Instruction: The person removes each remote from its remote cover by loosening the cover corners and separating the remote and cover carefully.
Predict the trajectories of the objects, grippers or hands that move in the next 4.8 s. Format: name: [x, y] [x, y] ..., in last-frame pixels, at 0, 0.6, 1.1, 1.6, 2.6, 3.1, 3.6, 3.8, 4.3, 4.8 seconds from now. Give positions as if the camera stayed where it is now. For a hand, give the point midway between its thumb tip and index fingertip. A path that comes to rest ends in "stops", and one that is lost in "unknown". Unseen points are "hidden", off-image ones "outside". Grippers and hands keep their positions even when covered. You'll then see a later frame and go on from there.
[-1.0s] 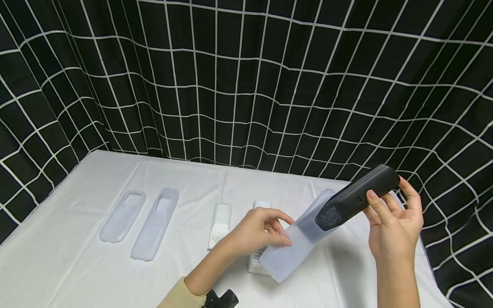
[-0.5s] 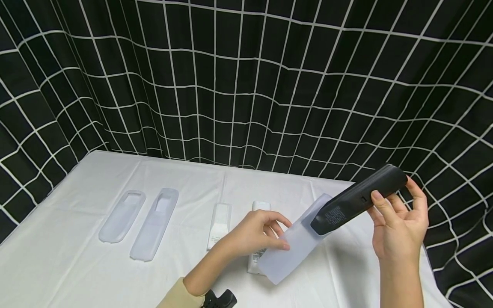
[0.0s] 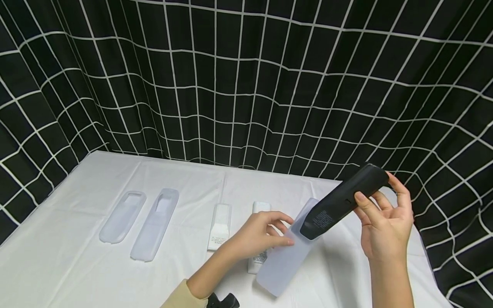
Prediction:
black remote control: [344, 202] [356, 201] [363, 200] [360, 203] [343, 209] [335, 214] [326, 220] [322, 222] [315, 226] [310, 231]
large translucent remote cover: [290, 248] [290, 250] [289, 250] [285, 247] [273, 230] [258, 227] [242, 223] [236, 221] [222, 220] [212, 221]
left hand: [299, 227] [299, 226] [297, 226] [294, 223] [280, 209] [265, 206] [251, 202] [245, 201] [232, 200] [224, 200]
right hand: [368, 179] [385, 178] [394, 179] [391, 180] [370, 180] [358, 181] [345, 184] [341, 185] [332, 189] [324, 192]

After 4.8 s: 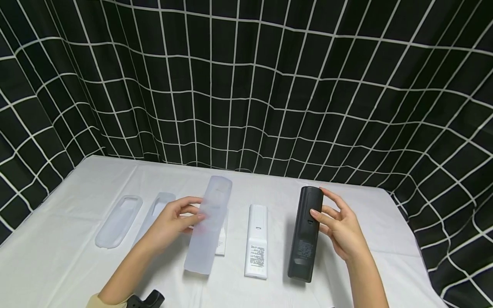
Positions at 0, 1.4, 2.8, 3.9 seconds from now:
black remote control: [306, 234] [299, 243] [295, 246] [295, 247]
large translucent remote cover: [208, 225] [190, 230] [187, 233] [187, 234]
left hand: [220, 204] [204, 208] [199, 215] unknown
right hand: [320, 195] [310, 205] [305, 210] unknown

